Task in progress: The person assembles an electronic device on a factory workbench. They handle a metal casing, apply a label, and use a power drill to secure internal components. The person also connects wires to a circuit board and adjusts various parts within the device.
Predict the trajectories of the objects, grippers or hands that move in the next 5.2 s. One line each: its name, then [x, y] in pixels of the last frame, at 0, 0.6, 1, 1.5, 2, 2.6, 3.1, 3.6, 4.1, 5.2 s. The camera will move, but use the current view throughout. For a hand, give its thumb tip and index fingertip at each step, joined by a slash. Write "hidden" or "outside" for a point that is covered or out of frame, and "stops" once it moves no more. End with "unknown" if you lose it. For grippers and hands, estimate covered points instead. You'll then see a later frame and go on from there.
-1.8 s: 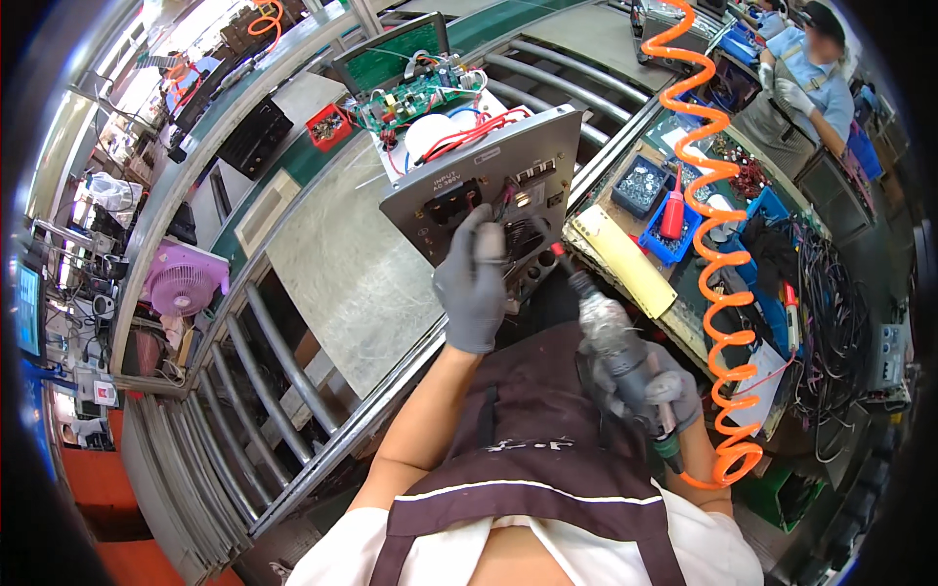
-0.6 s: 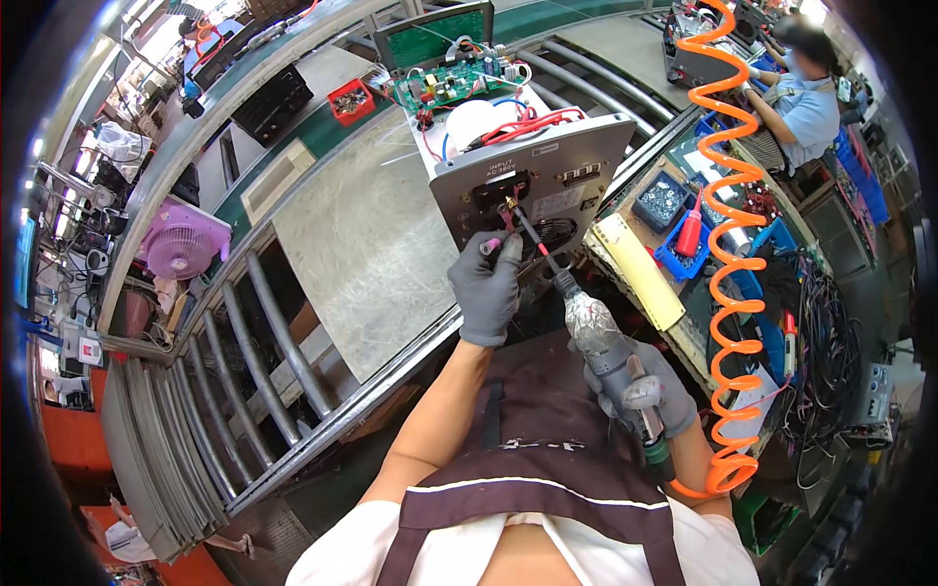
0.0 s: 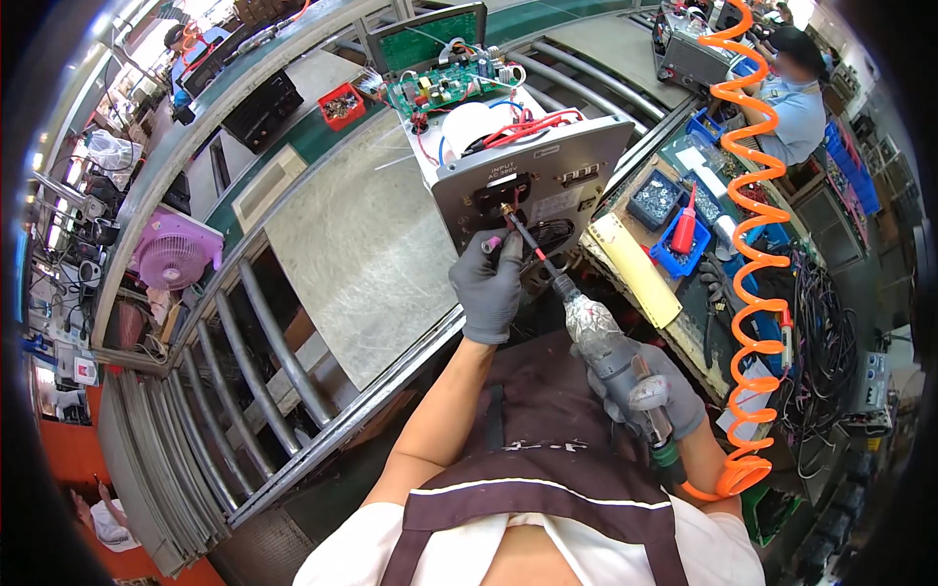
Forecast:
pneumatic screwdriver: [607, 352] [588, 347] [603, 380] [595, 384] [600, 387] [607, 390] [613, 376] [651, 358] [618, 361] [570, 343]
orange coiled air hose: [759, 249] [731, 268] [756, 271] [737, 268] [783, 279] [799, 281] [753, 274] [755, 258] [777, 250] [707, 268]
short wire lead with pink terminals: [498, 231] [507, 237] [504, 234] [497, 239] [508, 244] [513, 233] [513, 219] [514, 202] [500, 211] [489, 204]
left hand: [514, 237]/[512, 236] [486, 274]/[499, 267] [463, 237]/[489, 237] [451, 240]/[472, 237] [476, 250]/[495, 253] [502, 267]/[504, 277] [517, 231]/[538, 239] [538, 221]/[523, 210] [499, 222]/[497, 228] [489, 216]/[491, 221]
right hand: [623, 363]/[586, 353] [599, 384]/[571, 353] [626, 436]/[592, 387] [619, 440]/[582, 389] [621, 445]/[592, 392] [619, 452]/[599, 388] [629, 428]/[597, 384] [668, 403]/[626, 358] [640, 418]/[603, 359] [582, 389]/[557, 363]

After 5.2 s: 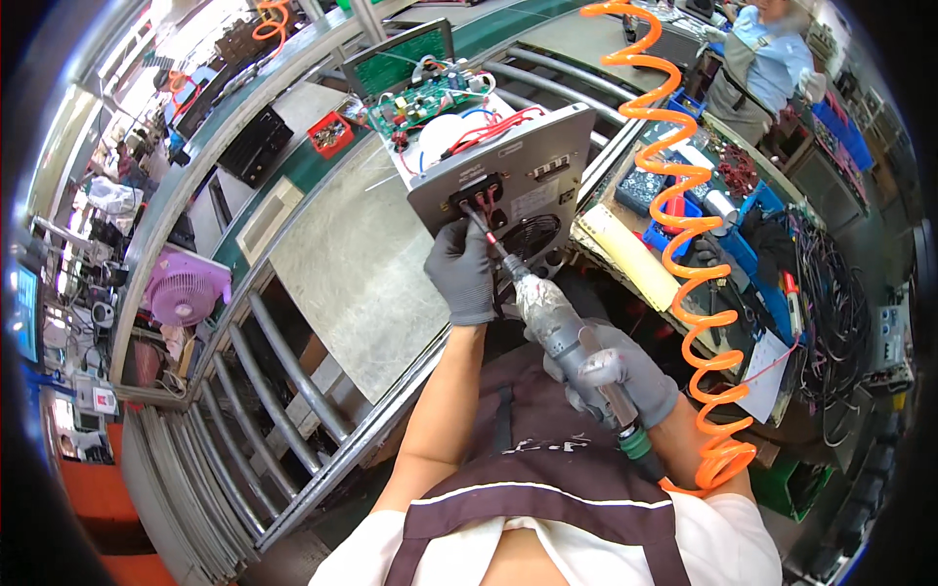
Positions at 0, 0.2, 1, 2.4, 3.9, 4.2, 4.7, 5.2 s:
open grey metal device chassis with circuit board: [476, 158] [476, 158] [476, 158] [414, 200] [389, 240] stops
pneumatic screwdriver: [560, 330] [645, 347] hidden hidden hidden hidden hidden hidden
orange coiled air hose: [682, 234] [755, 245] [667, 37] stops
white glue bottle: hidden hidden hidden hidden hidden [679, 101] [354, 145] [319, 167]
short wire lead with pink terminals: [478, 209] [478, 218] [480, 250] hidden hidden hidden hidden hidden
left hand: [474, 219]/[478, 224] [482, 216]/[476, 218] [330, 248]/[334, 252] [255, 206]/[257, 204] [415, 326]/[393, 305] [354, 311]/[385, 298] [320, 205]/[317, 192] [315, 208]/[322, 189]
right hand: [576, 373]/[551, 351] [626, 375]/[606, 353] [770, 196]/[777, 189] [522, 82]/[532, 92] unknown

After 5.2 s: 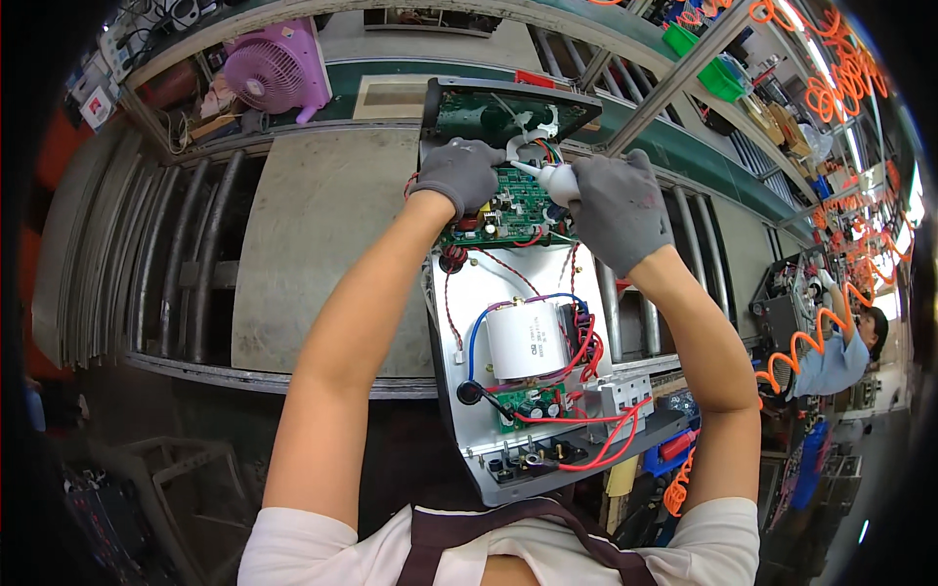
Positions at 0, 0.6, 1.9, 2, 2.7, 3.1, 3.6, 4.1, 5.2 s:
open grey metal device chassis with circuit board: [525, 300] [525, 304] [527, 306] [529, 309] [548, 325] [548, 325] [529, 325] [541, 342] [503, 318]
white glue bottle: [560, 182] [546, 180] [536, 157] [537, 158] [720, 356] [728, 418] hidden hidden hidden
left hand: [482, 171]/[501, 158] [490, 170]/[494, 152] [486, 169]/[492, 154] [486, 168]/[492, 154] [368, 131]/[359, 109] [364, 413]/[366, 393] [444, 419]/[442, 391] [464, 440]/[470, 416] [425, 290]/[433, 270]
right hand: [586, 201]/[585, 184] [574, 192]/[567, 181] [561, 188]/[555, 182] [560, 187]/[553, 180] [728, 356]/[724, 340] [722, 410]/[727, 407] [663, 398]/[656, 362] [640, 453]/[640, 452] [787, 435]/[798, 362]

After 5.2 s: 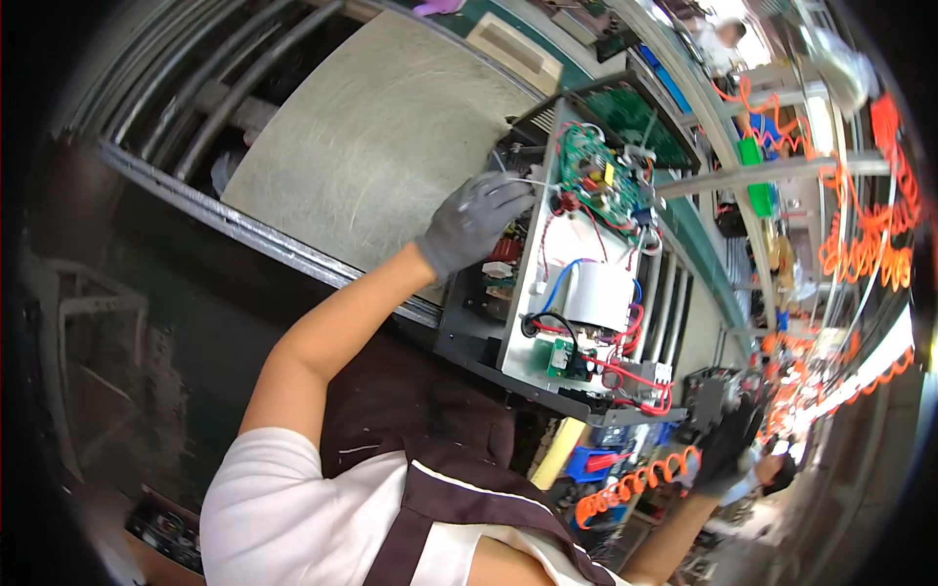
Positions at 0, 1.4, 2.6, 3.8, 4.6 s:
black-handled cutting pliers: [750, 403] [520, 152] [592, 172] [659, 157] [654, 151]
white cable tie offcuts: [525, 182] hidden [534, 180] [614, 104] [622, 111]
left hand: [509, 212]/[531, 198] [501, 190]/[504, 193] [539, 181]/[545, 181] [630, 116]/[618, 122] [637, 126]/[624, 129]
right hand: [749, 448]/[760, 403] [548, 157]/[546, 153] [634, 161]/[591, 141] [662, 184]/[669, 173] [661, 173]/[664, 165]

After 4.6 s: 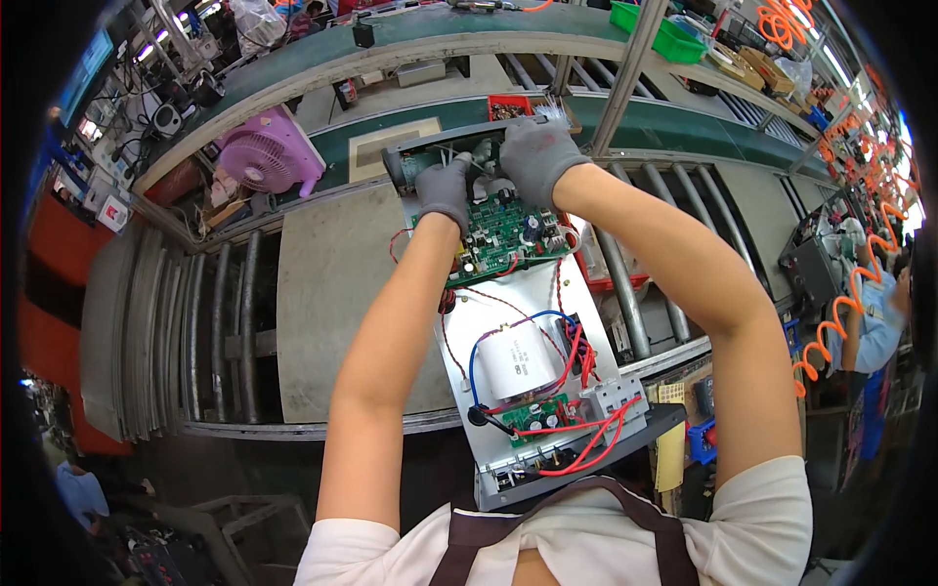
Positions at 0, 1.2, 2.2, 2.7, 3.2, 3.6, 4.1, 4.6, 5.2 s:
black-handled cutting pliers: [495, 161] [573, 266] [519, 227] [526, 206] [524, 209] [523, 212] [521, 215] [608, 301] [620, 327]
white cable tie offcuts: [446, 158] [529, 262] hidden hidden hidden hidden hidden hidden [484, 243]
left hand: [469, 153]/[464, 167] [528, 263]/[523, 258] [502, 197]/[495, 186] [495, 198]/[486, 188] [499, 196]/[484, 188] [494, 195]/[481, 188] [513, 190]/[495, 185] [481, 245]/[472, 239] [479, 248]/[468, 242]
right hand: [520, 171]/[519, 158] [600, 270]/[590, 244] [526, 251]/[518, 249] [529, 238]/[514, 225] [525, 236]/[517, 231] [518, 239]/[507, 229] [528, 239]/[523, 230] [606, 313]/[600, 304] [619, 337]/[616, 325]

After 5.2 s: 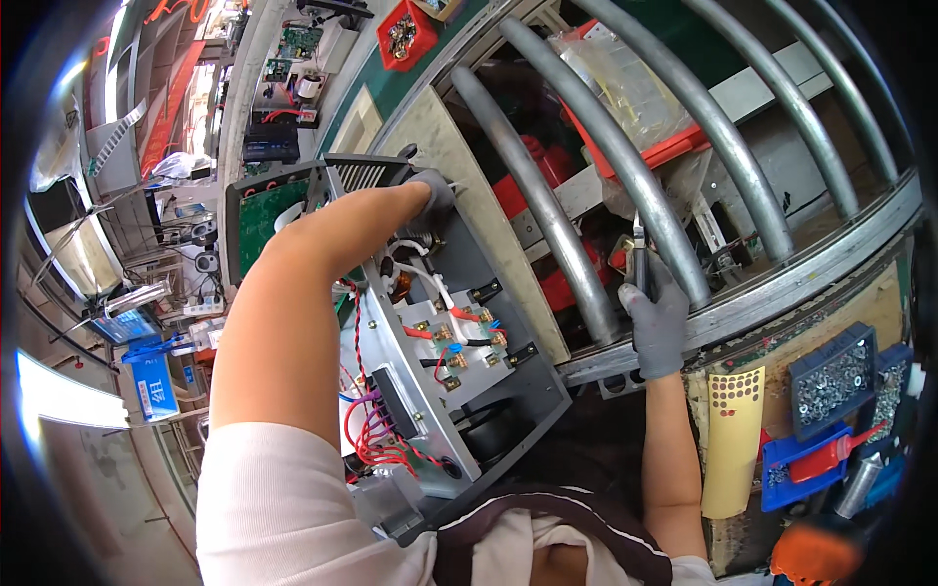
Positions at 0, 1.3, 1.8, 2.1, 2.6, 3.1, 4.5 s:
open grey metal device chassis with circuit board: [403, 352] [403, 352] [403, 352] [403, 352] [403, 352] [389, 335] [382, 289]
black-handled cutting pliers: [639, 264] [634, 353] [729, 496] [779, 516] hidden hidden hidden
white cable tie offcuts: [454, 189] [615, 136] hidden hidden hidden hidden hidden
left hand: [443, 203]/[438, 198] [581, 161]/[562, 161] unknown
right hand: [629, 290]/[639, 255] [617, 390]/[642, 336] [706, 504]/[741, 467] [756, 529]/[789, 520] [519, 496]/[527, 454] [432, 467]/[444, 422] [397, 323]/[400, 311]

